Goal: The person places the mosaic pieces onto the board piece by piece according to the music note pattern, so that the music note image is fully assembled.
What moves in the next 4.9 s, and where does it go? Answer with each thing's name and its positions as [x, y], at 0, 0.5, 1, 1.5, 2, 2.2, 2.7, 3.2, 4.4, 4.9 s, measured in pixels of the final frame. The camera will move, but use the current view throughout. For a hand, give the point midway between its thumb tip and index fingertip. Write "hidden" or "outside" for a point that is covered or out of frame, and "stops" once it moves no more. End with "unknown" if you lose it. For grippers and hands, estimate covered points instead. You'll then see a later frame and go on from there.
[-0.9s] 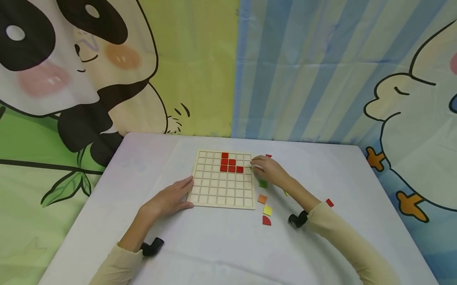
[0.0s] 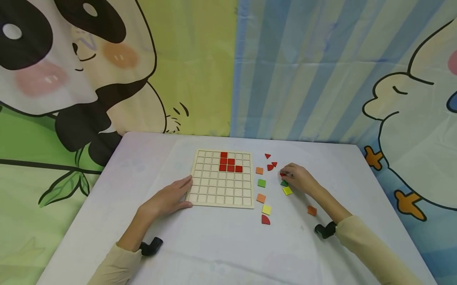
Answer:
small red triangle tile: [283, 175] [283, 174] [276, 169] [248, 158] [234, 152] [233, 152] [231, 155] stops
right hand: [279, 176] [278, 176] [271, 172] [242, 161] [228, 156] [227, 156] [227, 156] [226, 156] [246, 150] [230, 155]

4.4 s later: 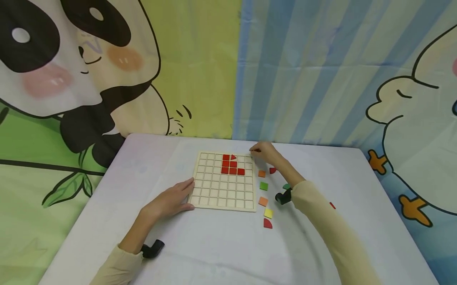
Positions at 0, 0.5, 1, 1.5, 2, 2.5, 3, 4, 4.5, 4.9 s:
small red triangle tile: [270, 158] [270, 158] [270, 157] [271, 156] [271, 157] [271, 157] [268, 157] [263, 155] [245, 162] [241, 163]
right hand: [248, 152] [232, 157] [254, 151] [266, 159] [268, 160] [268, 159] [268, 158] [257, 158] [240, 166] [237, 165]

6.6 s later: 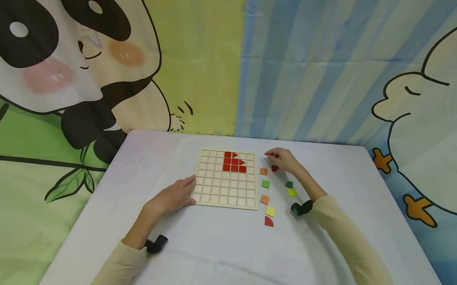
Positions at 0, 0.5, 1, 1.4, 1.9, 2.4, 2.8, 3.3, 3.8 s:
small red triangle tile: [279, 165] [279, 165] [281, 163] [278, 158] [255, 166] [250, 168] stops
right hand: [265, 156] [276, 166] [276, 165] [273, 161] [250, 169] [245, 174] [245, 172] [246, 172] [260, 171]

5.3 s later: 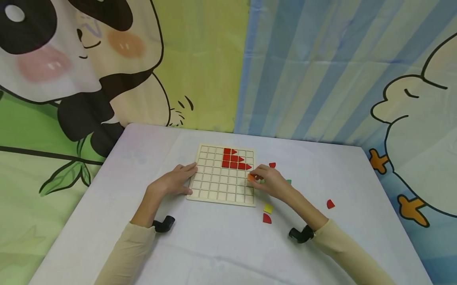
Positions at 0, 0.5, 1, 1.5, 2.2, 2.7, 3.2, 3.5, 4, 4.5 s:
orange square tile: [251, 177] [225, 173] stops
green square tile: [264, 182] [264, 182] [264, 182] [264, 182] [264, 182] [264, 182] [264, 182] [264, 181] [238, 181] [224, 180]
right hand: [248, 181] [221, 174] [220, 174] [221, 175] [219, 177] [242, 172] [264, 185] [263, 184] [236, 183] [222, 182]

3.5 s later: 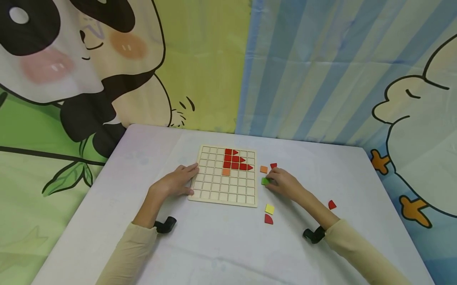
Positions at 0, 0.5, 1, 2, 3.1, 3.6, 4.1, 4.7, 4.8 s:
green square tile: [265, 181] [239, 181] [225, 180] stops
orange square tile: [264, 169] [264, 169] [264, 169] [264, 169] hidden [263, 169] [257, 166] [226, 187] [224, 187]
right hand: [264, 185] [238, 183] [223, 183] [223, 184] [243, 172] [260, 172] [253, 170] [221, 190] [221, 190]

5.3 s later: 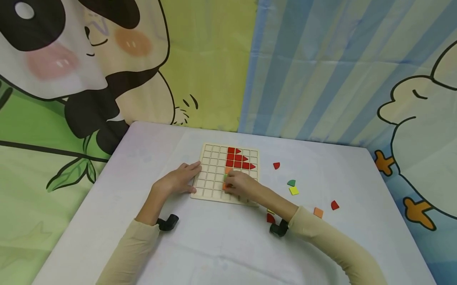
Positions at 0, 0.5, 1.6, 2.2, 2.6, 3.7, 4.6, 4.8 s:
red quarter-circle tile: [276, 165] [276, 165] [276, 165] [277, 165] [278, 167] [226, 193] stops
right hand: [223, 191] [245, 190] [286, 172] [273, 168] [274, 170] [223, 197] stops

